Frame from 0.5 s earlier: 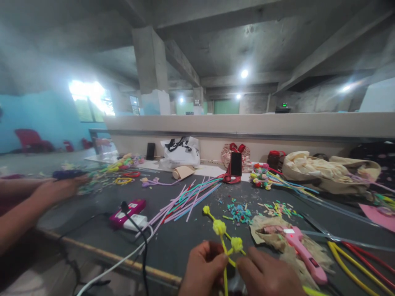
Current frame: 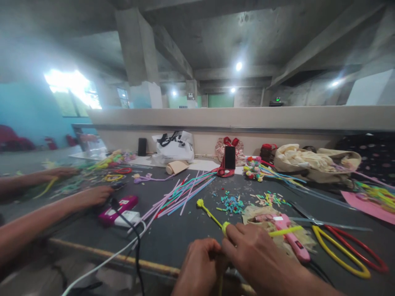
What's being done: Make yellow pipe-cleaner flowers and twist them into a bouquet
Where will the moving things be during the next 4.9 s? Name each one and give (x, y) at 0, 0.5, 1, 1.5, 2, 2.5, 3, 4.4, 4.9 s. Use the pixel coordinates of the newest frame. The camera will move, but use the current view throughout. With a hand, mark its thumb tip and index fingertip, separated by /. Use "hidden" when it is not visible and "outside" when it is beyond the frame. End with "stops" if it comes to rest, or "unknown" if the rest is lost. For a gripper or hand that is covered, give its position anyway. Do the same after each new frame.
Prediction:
yellow two-flower pipe-cleaner bunch: (225, 247) (235, 258) (241, 265) (236, 257) (235, 256) (236, 262) (242, 271) (223, 257) (213, 256)
left hand: (220, 258)/(225, 268) (225, 268)/(229, 273) (237, 263)/(232, 272) (239, 261)/(230, 266) (233, 253)/(232, 253) (231, 256)/(237, 259) (236, 278)/(246, 286) (224, 239)/(222, 246) unknown
right hand: (232, 255)/(230, 256) (235, 239)/(235, 242) (236, 247)/(234, 248) (234, 246)/(237, 257) (236, 246)/(239, 257) (250, 248)/(246, 253) (244, 245)/(239, 252) (237, 266)/(234, 282) (220, 269)/(214, 275)

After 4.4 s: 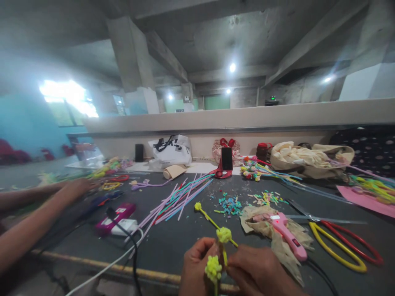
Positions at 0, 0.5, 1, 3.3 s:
yellow two-flower pipe-cleaner bunch: (220, 260) (210, 259) (223, 275) (231, 265)
right hand: (234, 269)/(232, 285) (217, 273)/(212, 279) outside (237, 284)/outside

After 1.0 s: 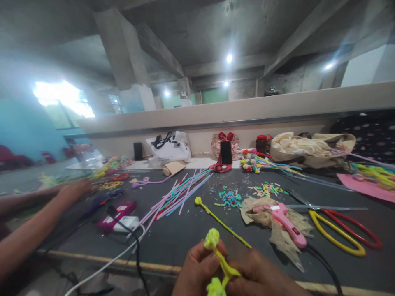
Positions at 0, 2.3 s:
yellow two-flower pipe-cleaner bunch: (222, 266) (229, 256)
left hand: (219, 258)/(223, 257) (235, 248)/(231, 250)
right hand: (227, 289)/outside (236, 273)/(233, 286)

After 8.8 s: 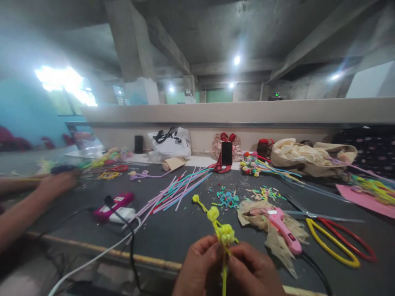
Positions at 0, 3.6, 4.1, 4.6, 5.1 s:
yellow two-flower pipe-cleaner bunch: (223, 239) (209, 253) (207, 249) (202, 241) (209, 243)
right hand: (227, 258)/(222, 266) (223, 275)/(219, 286) (217, 267)/(221, 277) (216, 253)/(214, 259) (217, 269)/(220, 276)

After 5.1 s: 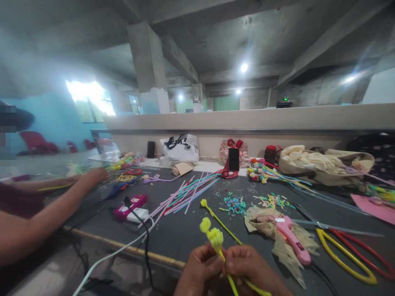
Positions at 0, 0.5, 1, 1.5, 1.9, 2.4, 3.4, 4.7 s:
yellow two-flower pipe-cleaner bunch: (217, 244) (216, 246) (213, 243) (209, 239) (213, 240) (208, 239) (217, 236) (232, 234)
left hand: (222, 259)/(225, 257) (224, 254)/(224, 258) (223, 251)/(220, 254) (216, 247)/(216, 251) (220, 251)/(218, 253) (217, 245)/(216, 244) (222, 251)/(218, 257) (220, 251)/(226, 258)
right hand: (225, 270)/(227, 277) (231, 265)/(230, 275) (229, 261)/(228, 268) (226, 259)/(224, 268) (225, 259)/(226, 270) (223, 255)/(221, 259) (226, 255)/(227, 266) (227, 243)/(228, 249)

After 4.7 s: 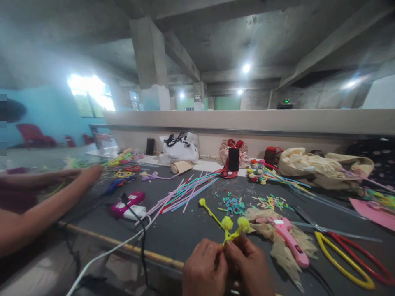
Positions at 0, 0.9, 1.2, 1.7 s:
yellow two-flower pipe-cleaner bunch: (231, 235) (204, 236) (201, 236) (186, 234)
left hand: (218, 251)/(224, 259) (211, 252)/(205, 258) (204, 250)/(199, 254) (193, 242)/(189, 250)
right hand: (226, 243)/(226, 250) (209, 241)/(209, 249) (209, 254)/(213, 267) (214, 213)/(214, 217)

